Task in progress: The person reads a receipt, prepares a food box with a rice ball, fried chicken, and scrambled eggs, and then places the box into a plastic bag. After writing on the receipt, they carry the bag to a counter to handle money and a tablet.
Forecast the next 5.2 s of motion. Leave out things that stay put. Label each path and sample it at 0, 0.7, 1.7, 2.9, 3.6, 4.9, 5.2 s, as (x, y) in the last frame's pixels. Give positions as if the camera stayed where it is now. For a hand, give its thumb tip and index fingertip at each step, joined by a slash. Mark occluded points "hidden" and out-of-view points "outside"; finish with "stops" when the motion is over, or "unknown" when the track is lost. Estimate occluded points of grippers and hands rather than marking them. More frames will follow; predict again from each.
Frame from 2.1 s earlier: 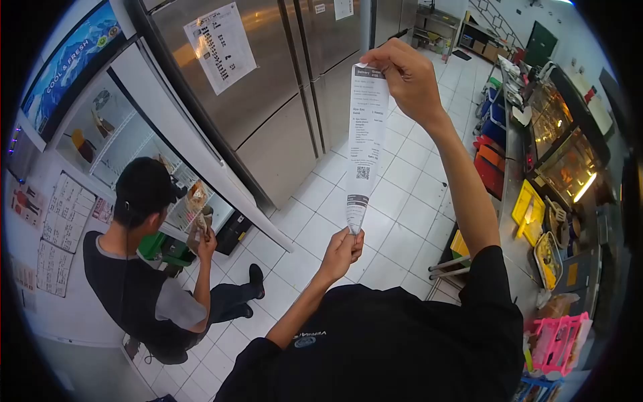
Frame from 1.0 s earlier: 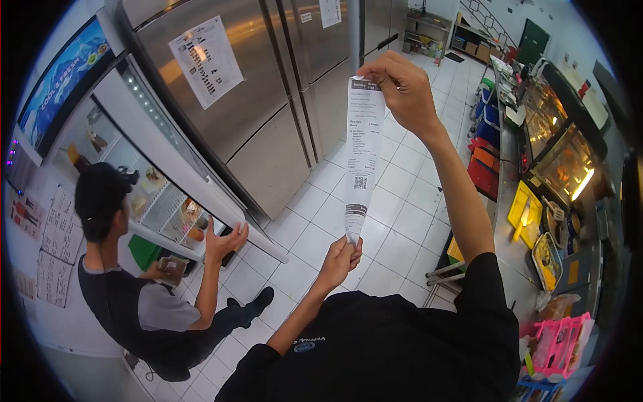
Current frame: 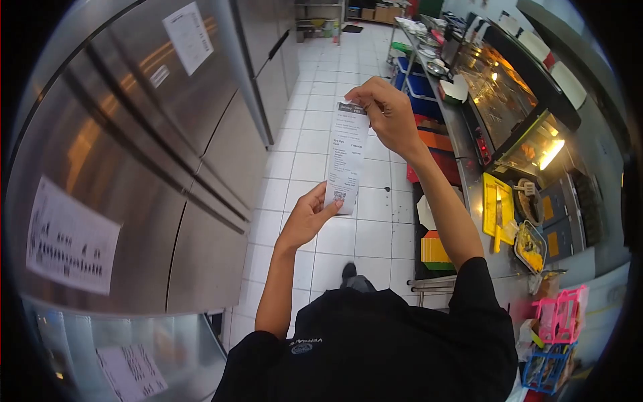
long printed order receipt: (347, 163) (388, 70) (479, 49) (486, 36) stops
red and white paper food box: hidden (586, 113) (586, 113) (586, 113) (586, 113) (574, 105) (576, 98)
left hand: (341, 204)/(343, 182) (375, 97)/(383, 95) (457, 57)/(462, 58) (475, 18)/(478, 16) (475, 17)/(478, 16) (485, 25)/(488, 23) (505, 35)/(511, 36)
right hand: (360, 97)/(351, 97) (402, 28)/(398, 26) (489, 24)/(489, 23) (491, 16)/(493, 13) (521, 31)/(528, 42) (518, 41)/(526, 46) (524, 37)/(531, 45)

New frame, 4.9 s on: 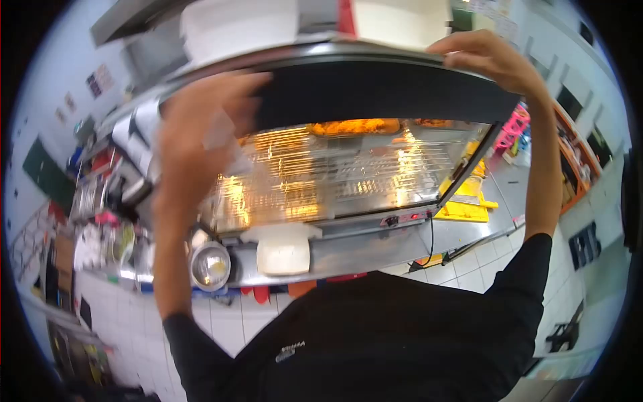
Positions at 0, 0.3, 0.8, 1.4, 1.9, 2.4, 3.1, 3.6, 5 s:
red and white paper food box: (400, 22) (407, 14) (418, 1) (381, 262) (334, 243) stops
left hand: (243, 108)/(257, 81) (405, 70)/(409, 47) (417, 79)/(414, 70) (354, 276)/(354, 280) (273, 291)/(276, 297) (245, 354)/(250, 339) (240, 354)/(251, 338) (169, 241)/(166, 230) unknown
right hand: (454, 55)/(444, 43) (447, 22)/(449, 27) (553, 76)/(560, 55) (389, 228)/(386, 233) (339, 226)/(343, 217) (351, 368)/(355, 354) (322, 342)/(326, 331) (344, 334)/(343, 326) unknown

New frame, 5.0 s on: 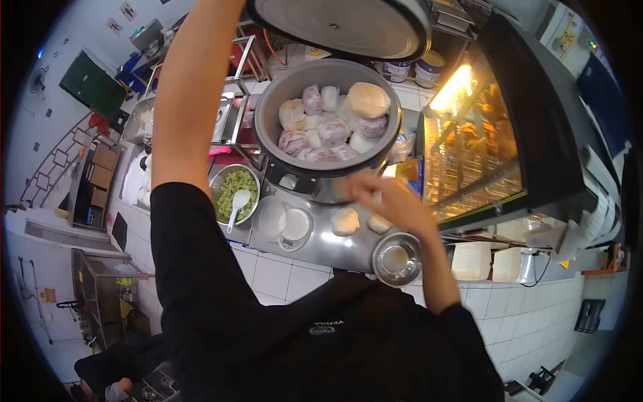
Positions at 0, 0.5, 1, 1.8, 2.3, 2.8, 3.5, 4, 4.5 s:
red and white paper food box: (507, 264) (507, 264) (507, 264) (507, 264) (507, 265) (519, 270) stops
white wrapped rice ball: (347, 109) hidden hidden (504, 259) (501, 267) hidden hidden (516, 268) (516, 268)
sliding glass warmer door: (515, 217) (515, 217) (515, 217) (515, 217) (493, 215) (478, 204) (529, 226) (562, 242) (562, 242)

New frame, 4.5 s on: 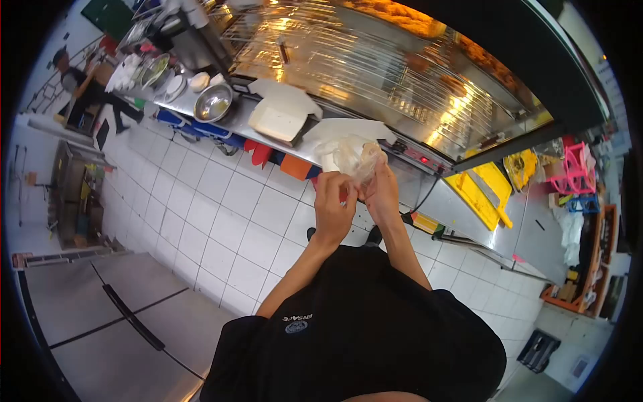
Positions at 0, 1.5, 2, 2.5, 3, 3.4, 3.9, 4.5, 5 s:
fried chicken piece: hidden hidden hidden hidden hidden (295, 13) (265, 39) (324, 154) (359, 143)
sliding glass warmer door: (337, 65) (337, 65) (337, 65) (337, 65) (337, 65) (337, 65) (337, 65) (349, 59) (297, 46)
left hand: (351, 185)/(347, 174) (238, 96)/(233, 91) (223, 106)/(217, 108) (217, 105)/(213, 109) (225, 129)/(226, 124) (223, 125)/(224, 122) (217, 112)/(216, 106) (278, 44)/(265, 38) (329, 158)/(321, 152)
right hand: (377, 161)/(361, 158) (249, 81)/(261, 73) (229, 63)/(222, 73) (213, 67)/(228, 55) (275, 9)/(291, 2) (288, 14)/(302, 7) (256, 43)/(269, 35) (314, 165)/(333, 170) (354, 154)/(371, 150)

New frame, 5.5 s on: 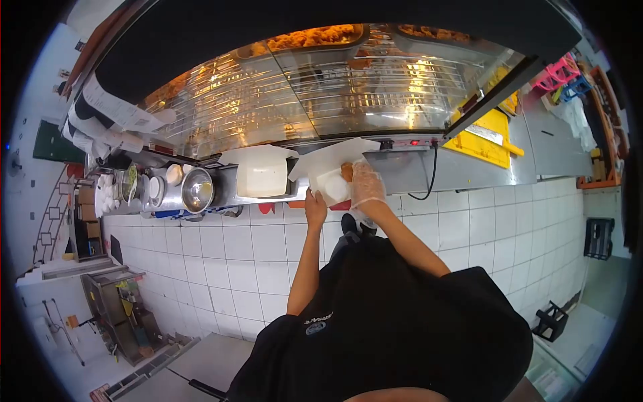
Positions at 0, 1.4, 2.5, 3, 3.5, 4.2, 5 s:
long printed order receipt: (121, 111) (121, 111) (578, 152) (571, 112) (496, 121) (505, 126) (507, 126)
red and white paper food box: (334, 179) (359, 174) (540, 186) (545, 142) stops
white wrapped rice ball: (336, 188) (336, 188) (537, 186) (543, 143) stops
fried chicken piece: (348, 172) (368, 175) (541, 200) (549, 148) stops
metal food scoop: hidden hidden (503, 87) (503, 87) (501, 94) (506, 104) (509, 106)
left hand: (317, 191)/(313, 187) (142, 146)/(119, 155) (583, 178)/(587, 134) (578, 129)/(573, 96) (506, 117)/(497, 110) (509, 111)/(503, 113) (511, 116)/(506, 116)
right hand: (350, 182)/(355, 170) (378, 167)/(378, 158) (549, 201)/(546, 200) (554, 143)/(555, 144) (501, 88)/(501, 88) (515, 106)/(512, 106) (515, 106)/(507, 100)

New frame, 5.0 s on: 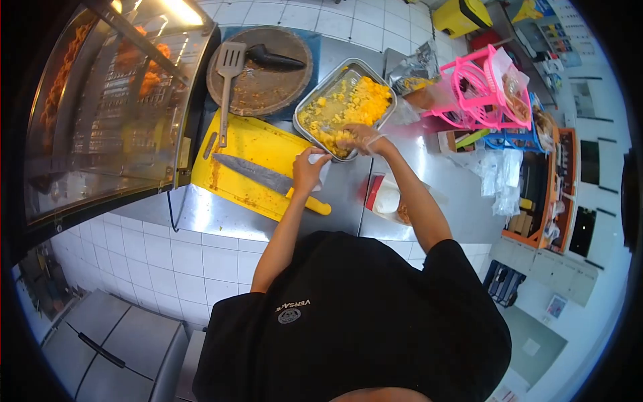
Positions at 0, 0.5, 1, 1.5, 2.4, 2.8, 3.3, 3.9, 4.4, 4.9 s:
long printed order receipt: (320, 169) (345, 198) (372, 185) (338, 198) (348, 194) (396, 205) (469, 209) (494, 206) (499, 206) (502, 207)
red and white paper food box: (392, 199) (392, 199) (399, 199) (406, 201) (406, 201) (403, 198) (437, 205) (481, 204) stops
metal food scoop: (344, 139) (421, 186) (413, 206) (385, 193) (356, 119) (348, 111) stops
portion of scrambled egg: (342, 137) (431, 184) (422, 206) (392, 198) (361, 181) (361, 181) (361, 181) (361, 181) (361, 181) hidden
left hand: (328, 157)/(321, 155) (357, 203)/(360, 197) (380, 206)/(380, 203) (359, 211)/(362, 195) (360, 224)/(363, 166) (406, 243)/(418, 174) (479, 245)/(486, 191) (502, 234)/(511, 192) (510, 232)/(515, 188) (513, 239)/(520, 192)
right hand: (338, 145)/(340, 130) (435, 182)/(425, 173) (426, 207)/(420, 200) (396, 208)/(407, 193) (370, 146)/(380, 125) (391, 221)/(397, 215) (433, 221)/(435, 220) (520, 179)/(518, 176) (540, 116)/(539, 114) (550, 111)/(542, 110)

